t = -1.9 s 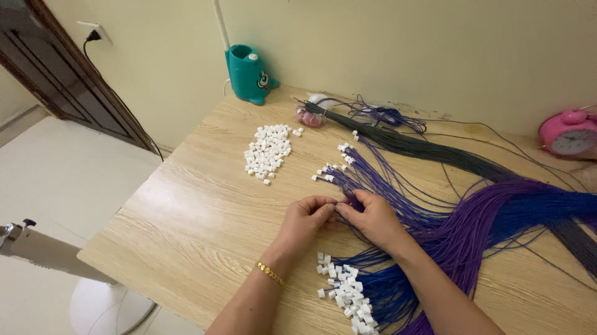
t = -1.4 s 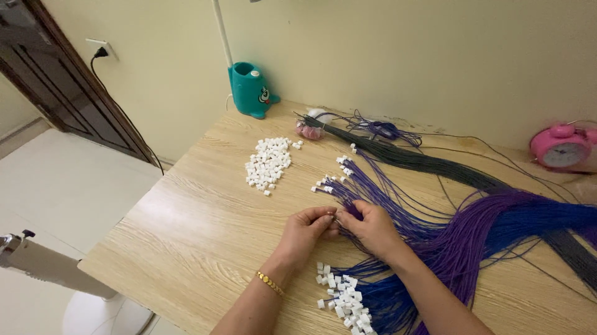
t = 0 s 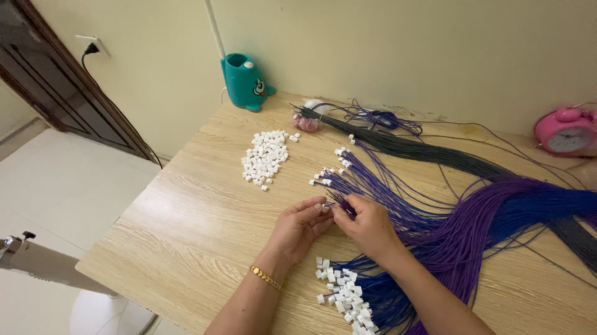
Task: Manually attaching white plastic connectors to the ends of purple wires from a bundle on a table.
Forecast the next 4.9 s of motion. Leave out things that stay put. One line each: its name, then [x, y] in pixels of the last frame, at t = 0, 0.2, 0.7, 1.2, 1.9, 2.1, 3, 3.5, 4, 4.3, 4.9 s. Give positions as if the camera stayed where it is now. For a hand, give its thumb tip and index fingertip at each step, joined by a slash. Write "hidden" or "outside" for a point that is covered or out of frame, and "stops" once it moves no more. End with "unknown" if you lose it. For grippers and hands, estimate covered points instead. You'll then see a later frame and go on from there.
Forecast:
left hand: [318, 205]/[324, 199] [318, 206]/[324, 199] [319, 206]/[326, 200] [324, 208]/[329, 202] [312, 211]/[310, 196] [322, 248]/[320, 234] [323, 213]/[329, 211] [320, 207]/[327, 207] stops

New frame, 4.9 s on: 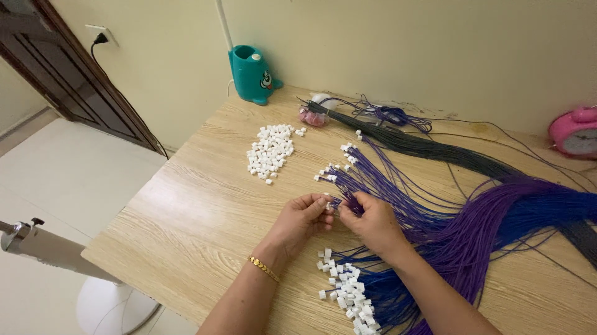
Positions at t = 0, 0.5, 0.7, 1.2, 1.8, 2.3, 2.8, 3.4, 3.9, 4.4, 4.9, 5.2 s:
white connector with blue wire: hidden hidden hidden hidden [325, 249] [331, 208] [333, 209] [328, 207] stops
left hand: [323, 199]/[331, 201] [325, 200]/[331, 202] [327, 200]/[333, 204] [326, 198]/[328, 196] [323, 253]/[325, 244] [326, 205]/[329, 203] [330, 209]/[333, 209] [323, 204]/[328, 202] stops

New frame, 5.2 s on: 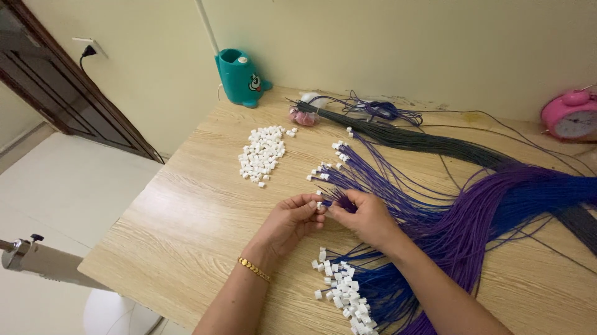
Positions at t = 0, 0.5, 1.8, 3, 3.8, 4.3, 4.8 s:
small bunch of purple wires: [344, 202] [344, 204] [335, 199] [346, 210] [346, 212] [344, 210] [344, 217]
white connector with blue wire: hidden hidden [335, 261] [321, 245] [313, 237] [315, 236] [318, 235]
white connector with blue wire: hidden hidden hidden [320, 253] [320, 253] [320, 259] [309, 221]
left hand: [314, 203]/[322, 200] [318, 205]/[325, 201] [331, 263]/[329, 254] [313, 238]/[309, 228] [313, 238]/[315, 235] [326, 261]/[322, 258] [311, 231]/[309, 228]
right hand: [332, 209]/[337, 210] [332, 209]/[338, 206] [331, 204]/[329, 206] [338, 227]/[341, 217] [340, 231]/[339, 219] [342, 236]/[340, 220] [342, 235]/[342, 226]

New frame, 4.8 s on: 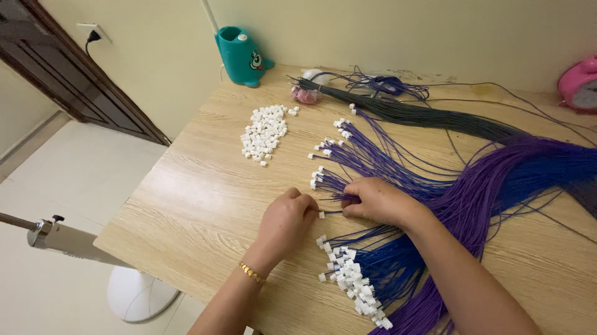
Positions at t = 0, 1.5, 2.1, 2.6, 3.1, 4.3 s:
small bunch of purple wires: [348, 197] [344, 187] [338, 184] [349, 177] [357, 174] [358, 179]
white connector with blue wire: [312, 202] [324, 183] [332, 187] [340, 184] [342, 184] [334, 181]
left hand: [315, 212]/[313, 208] [323, 184]/[327, 181] [325, 173]/[328, 170] [333, 178]/[337, 179] [336, 180]/[339, 181] [324, 174]/[331, 173]
right hand: [346, 215]/[346, 206] [347, 192]/[350, 199] [334, 195]/[330, 197] [348, 181]/[349, 188] [347, 179]/[349, 182] [344, 183]/[353, 188]

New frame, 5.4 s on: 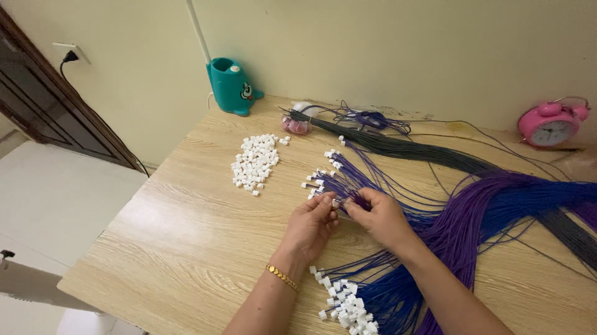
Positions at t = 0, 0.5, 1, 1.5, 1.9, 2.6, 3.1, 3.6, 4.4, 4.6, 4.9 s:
white connector with blue wire: [335, 203] [337, 205] [344, 203] [322, 233] [322, 233] hidden hidden hidden hidden hidden hidden
white connector with blue wire: [312, 270] [312, 270] [312, 270] [312, 270] [318, 257] [333, 214] [332, 207] [331, 209] [331, 210] [333, 211] [337, 212]
left hand: [327, 198]/[333, 194] [329, 200]/[336, 197] [339, 201]/[343, 199] [320, 228]/[319, 216] [323, 264]/[326, 255] [326, 206]/[330, 198] [327, 206]/[333, 199] [327, 208]/[333, 200] [328, 209]/[335, 202] [330, 211]/[335, 204] [332, 211]/[338, 206]
right hand: [346, 205]/[353, 210] [347, 207]/[354, 210] [348, 205]/[357, 206] [354, 199]/[356, 198] [351, 217]/[350, 217] [345, 222]/[343, 223] [350, 213]/[352, 212] stops

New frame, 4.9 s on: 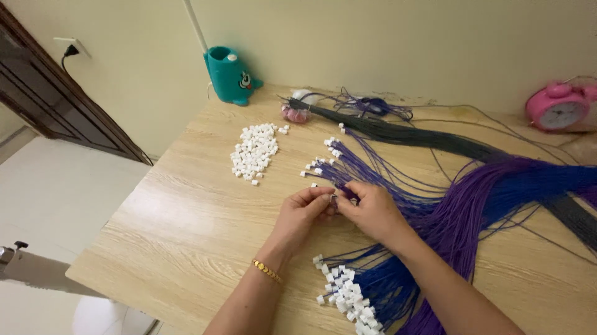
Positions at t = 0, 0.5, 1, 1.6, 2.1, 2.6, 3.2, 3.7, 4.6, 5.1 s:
small bunch of purple wires: [350, 194] [336, 200] [343, 208] [353, 202] [353, 204] [355, 203] [355, 202] [355, 203] [349, 199] [343, 205]
white connector with blue wire: [333, 198] [312, 197] hidden hidden hidden hidden hidden hidden hidden hidden
white connector with blue wire: hidden [321, 256] [323, 252] [334, 204] [328, 201] [331, 203] [332, 205] [333, 207] [333, 203] [321, 213]
left hand: [326, 197]/[332, 192] [315, 203]/[317, 193] [321, 253]/[322, 246] [326, 205]/[329, 200] [323, 204]/[329, 195] [325, 205]/[331, 198] [328, 206]/[333, 200] [332, 210]/[337, 204] [331, 205]/[335, 200] [317, 219]/[319, 206]
right hand: [339, 199]/[344, 198] [335, 207]/[330, 202] [336, 218]/[334, 214] [340, 210]/[340, 211] [343, 209]/[343, 211] [342, 206]/[344, 207] [345, 206]/[354, 210] [346, 206]/[356, 210] [342, 201]/[348, 202] [343, 211]/[345, 212]

